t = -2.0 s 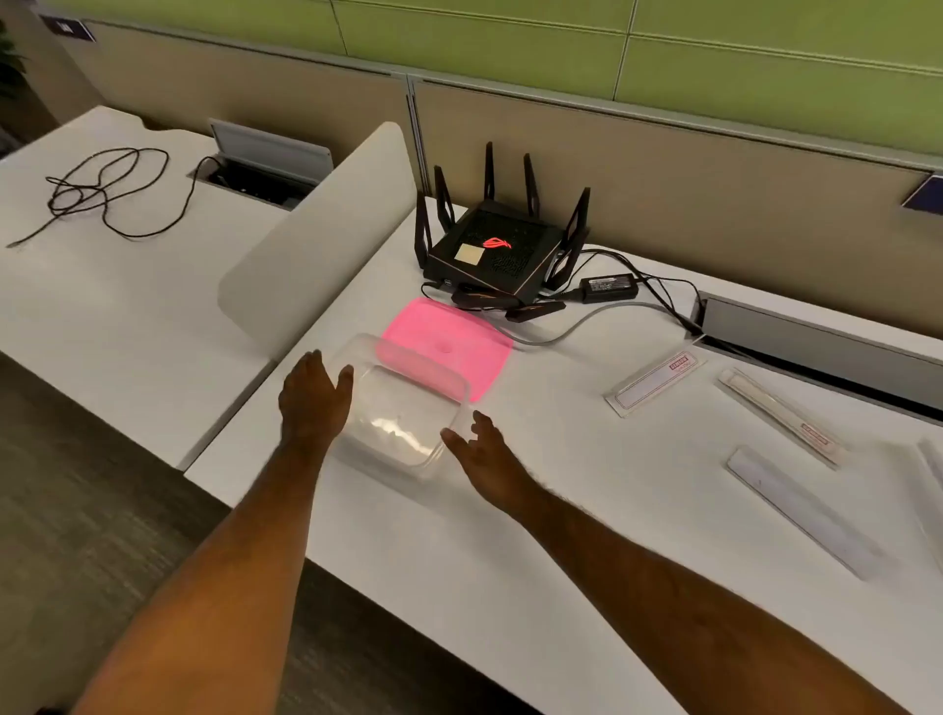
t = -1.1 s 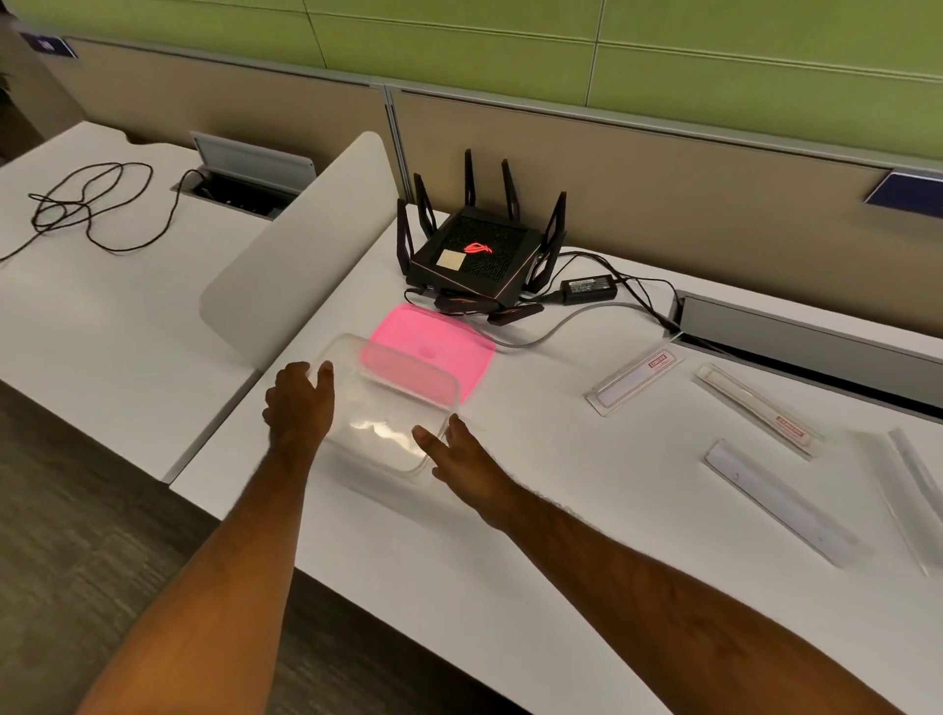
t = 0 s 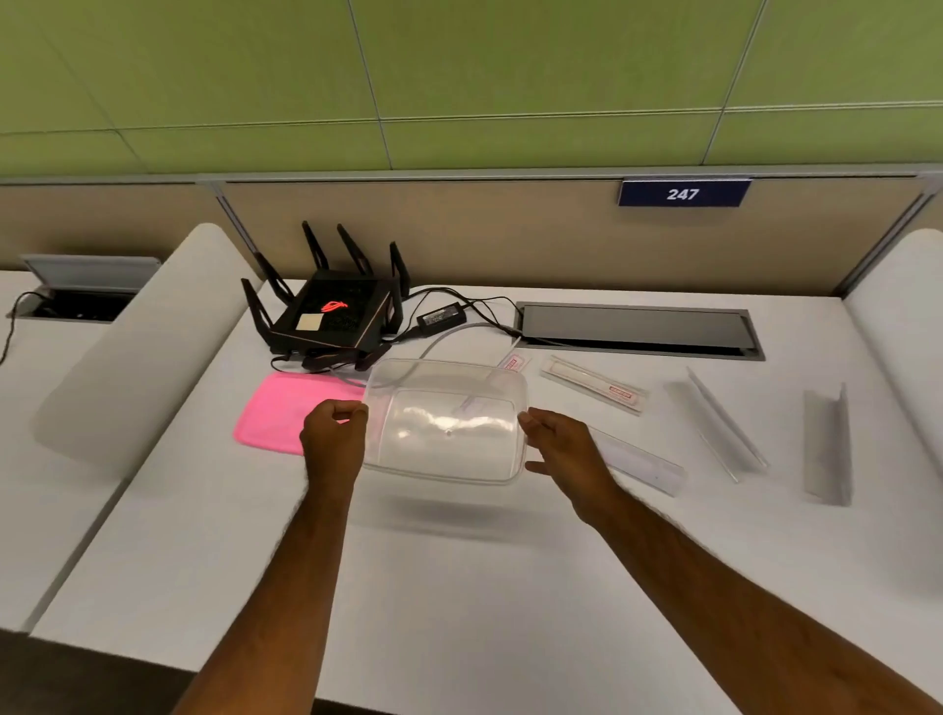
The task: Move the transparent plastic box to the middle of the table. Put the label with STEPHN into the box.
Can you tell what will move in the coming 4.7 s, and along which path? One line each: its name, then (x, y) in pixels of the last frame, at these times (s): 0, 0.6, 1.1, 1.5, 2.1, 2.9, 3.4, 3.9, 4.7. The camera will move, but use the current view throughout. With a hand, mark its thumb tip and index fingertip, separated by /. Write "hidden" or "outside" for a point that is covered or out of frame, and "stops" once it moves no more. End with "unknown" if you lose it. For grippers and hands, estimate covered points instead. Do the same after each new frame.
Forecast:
transparent plastic box: (445, 422) (569, 448) (612, 517) (612, 549) (598, 551) (602, 560) stops
left hand: (360, 410)/(359, 408) (487, 433)/(486, 434) (529, 502)/(528, 502) (532, 537)/(532, 529) (519, 544)/(519, 539) (523, 520)/(513, 526) (478, 455)/(481, 469) (448, 414)/(458, 429) (447, 404)/(455, 415)
right hand: (525, 412)/(517, 414) (661, 457)/(655, 439) (715, 529)/(706, 508) (718, 565)/(712, 542) (700, 563)/(695, 543) (703, 539)/(712, 531) (652, 433)/(650, 438) (567, 376)/(570, 380) (516, 329)/(522, 333)

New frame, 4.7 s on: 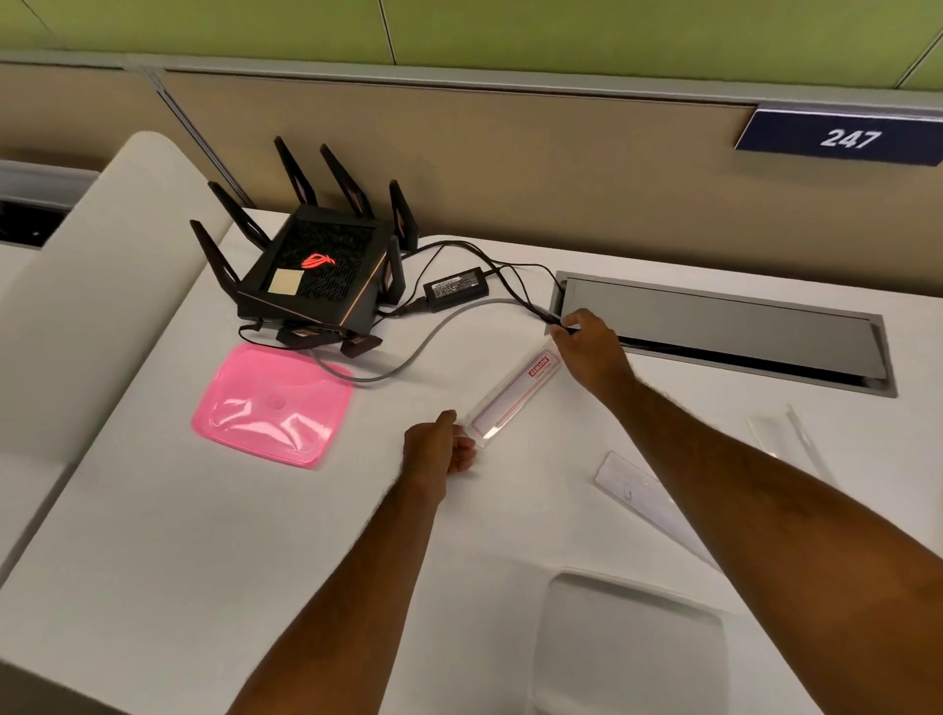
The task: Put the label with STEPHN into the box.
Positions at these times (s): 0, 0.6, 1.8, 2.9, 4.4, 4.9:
STEPHN name label: (513, 395) (511, 390) (552, 397) (671, 503) (661, 650) (651, 630)
left hand: (453, 418)/(461, 434) (459, 424)/(469, 431) (460, 414)/(461, 424) (558, 476)/(552, 485) (589, 634)/(574, 629) (573, 623)/(579, 626)
right hand: (555, 326)/(561, 329) (559, 321)/(559, 340) (653, 377)/(654, 373) (807, 548)/(816, 512) (767, 706)/(771, 660) (750, 672)/(758, 646)

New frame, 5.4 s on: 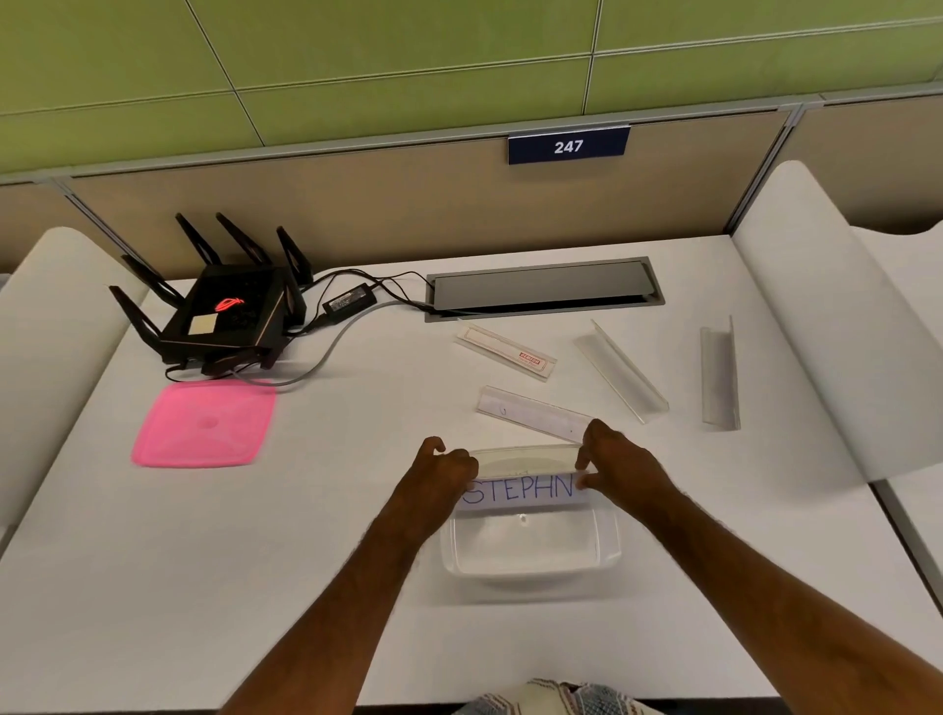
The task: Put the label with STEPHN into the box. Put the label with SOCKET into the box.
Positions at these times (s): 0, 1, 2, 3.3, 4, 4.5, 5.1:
SOCKET name label: (535, 414) (535, 414) (537, 412) (530, 386) (528, 418) (528, 426) (525, 428)
left hand: (463, 478)/(465, 481) (466, 499)/(467, 488) (482, 407)/(475, 396) (470, 410)/(466, 364) (474, 431)/(463, 384) (472, 447)/(458, 400) (471, 457)/(455, 407)
right hand: (578, 488)/(585, 457) (551, 490)/(562, 471) (583, 437)/(594, 432) (599, 388)/(589, 384) (601, 398)/(600, 416) (601, 407)/(592, 401) (587, 450)/(592, 397)

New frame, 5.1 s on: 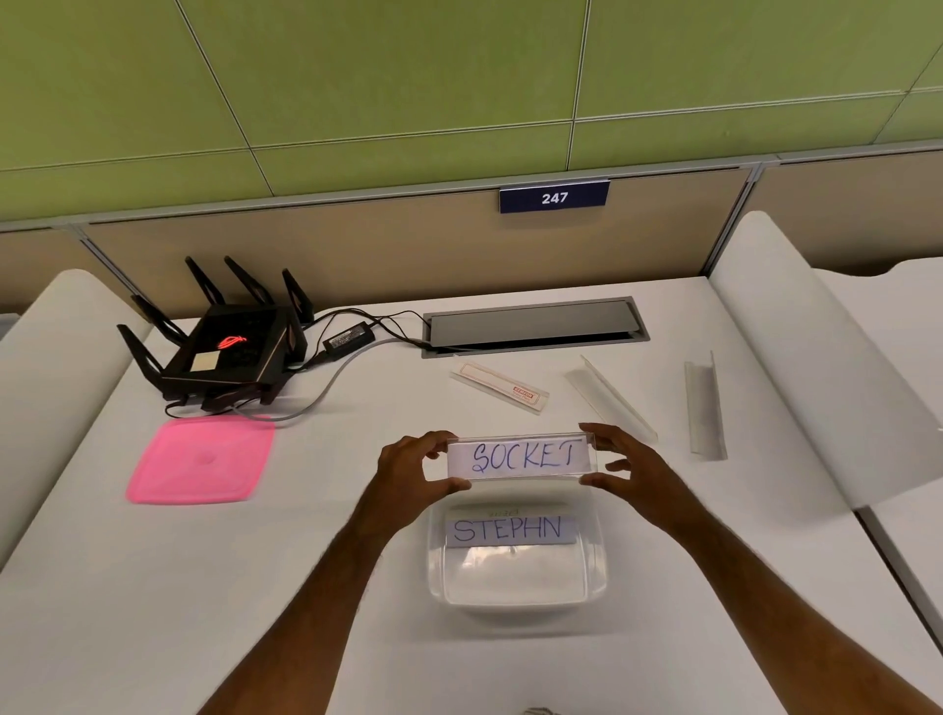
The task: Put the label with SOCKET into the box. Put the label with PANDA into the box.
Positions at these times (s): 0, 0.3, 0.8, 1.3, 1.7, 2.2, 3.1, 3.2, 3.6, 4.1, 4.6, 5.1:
SOCKET name label: (520, 457) (520, 458) (515, 465) (516, 507) (520, 538) (519, 563) (518, 572) stops
left hand: (469, 486)/(453, 438) (470, 487)/(454, 438) (464, 495)/(450, 449) (464, 535)/(453, 484) (465, 575)/(458, 525) (469, 568)/(466, 536) (455, 566)/(453, 551) (453, 565)/(454, 548) (450, 556)/(455, 552) (469, 553)/(471, 531) (465, 440)/(457, 438) (458, 376)/(443, 372)
right hand: (580, 478)/(583, 427) (581, 479)/(584, 429) (574, 488)/(577, 436) (576, 529)/(575, 487) (579, 549)/(577, 505) (577, 551)/(567, 529) (577, 553)/(571, 544) (576, 556)/(570, 543) (570, 559)/(568, 540) (558, 559)/(560, 533) (557, 435)/(560, 443) (559, 397)/(564, 403)

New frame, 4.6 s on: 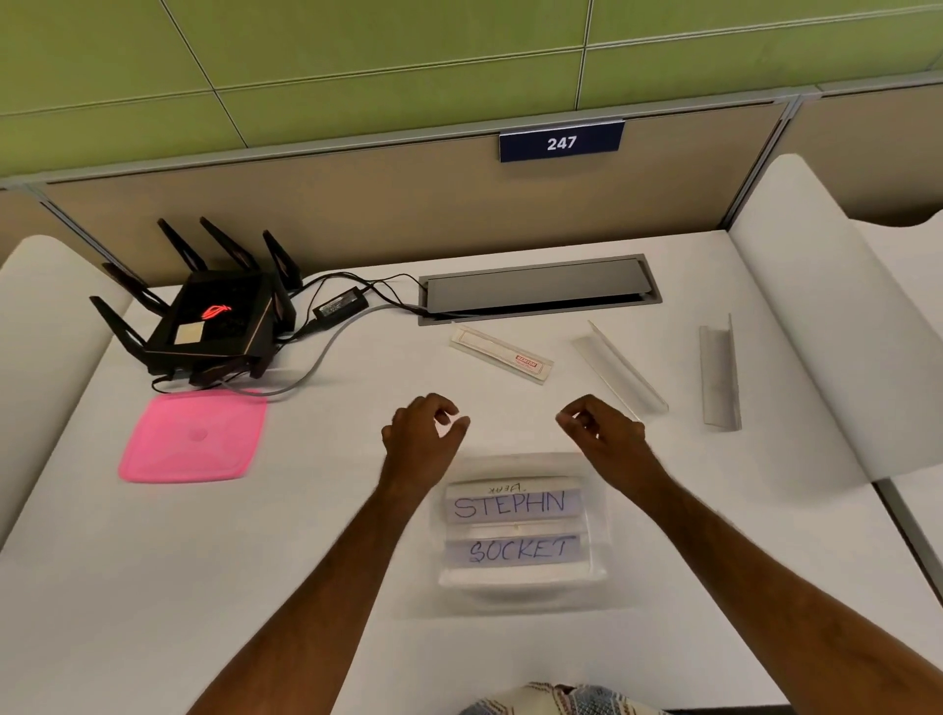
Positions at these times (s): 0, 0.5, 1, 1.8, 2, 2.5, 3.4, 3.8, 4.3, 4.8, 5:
PANDA name label: (502, 354) (502, 354) (502, 354) (502, 354) (502, 352) (504, 352) (497, 393) (502, 426) (507, 439) (509, 448) (509, 451)
left hand: (465, 418)/(456, 417) (456, 348)/(440, 343) (465, 328)/(444, 323) (475, 342)/(455, 324) (473, 342)/(453, 321) (469, 356)/(449, 318) (440, 409)/(433, 363) (449, 448)/(436, 402) (454, 471)/(436, 416) (457, 485)/(440, 433) (458, 486)/(439, 434)
right hand: (563, 413)/(566, 421) (564, 369)/(570, 374) (547, 356)/(554, 367) (538, 373)/(553, 365) (545, 370)/(554, 363) (554, 363)/(558, 350) (564, 382)/(560, 376) (576, 390)/(567, 411) (567, 452)/(575, 399) (575, 465)/(574, 416) (574, 465)/(573, 416)

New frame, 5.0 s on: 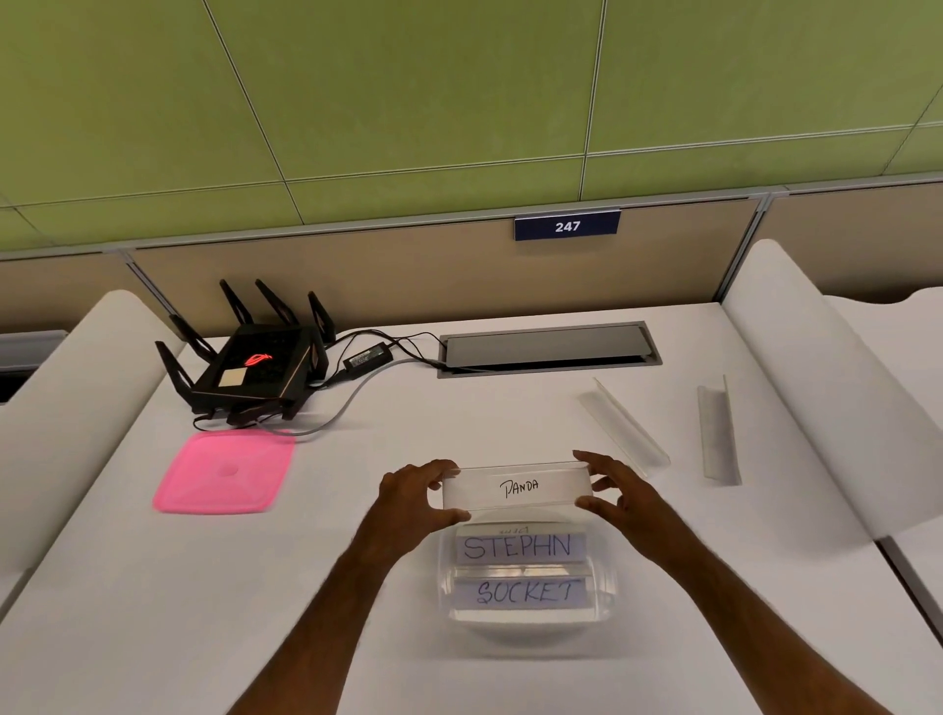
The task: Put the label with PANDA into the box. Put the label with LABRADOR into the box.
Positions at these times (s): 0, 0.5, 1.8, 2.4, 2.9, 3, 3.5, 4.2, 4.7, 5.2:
PANDA name label: (517, 486) (519, 507) (523, 549) (520, 550) (519, 550) (527, 553) stops
left hand: (470, 517)/(454, 468) (472, 537)/(451, 497) (476, 546)/(465, 530) (465, 538)/(457, 535) (485, 531)/(472, 520) (498, 516)/(480, 514) (553, 432)/(543, 425) (610, 373)/(584, 368) (608, 378)/(591, 378) (606, 382)/(594, 377)
right hand: (577, 499)/(575, 454) (575, 517)/(575, 482) (604, 570)/(595, 549) (598, 575)/(590, 556) (574, 550)/(580, 531) (563, 519)/(579, 516) (648, 448)/(649, 457) (670, 436)/(673, 448) (655, 442)/(667, 458) (655, 443)/(665, 455)

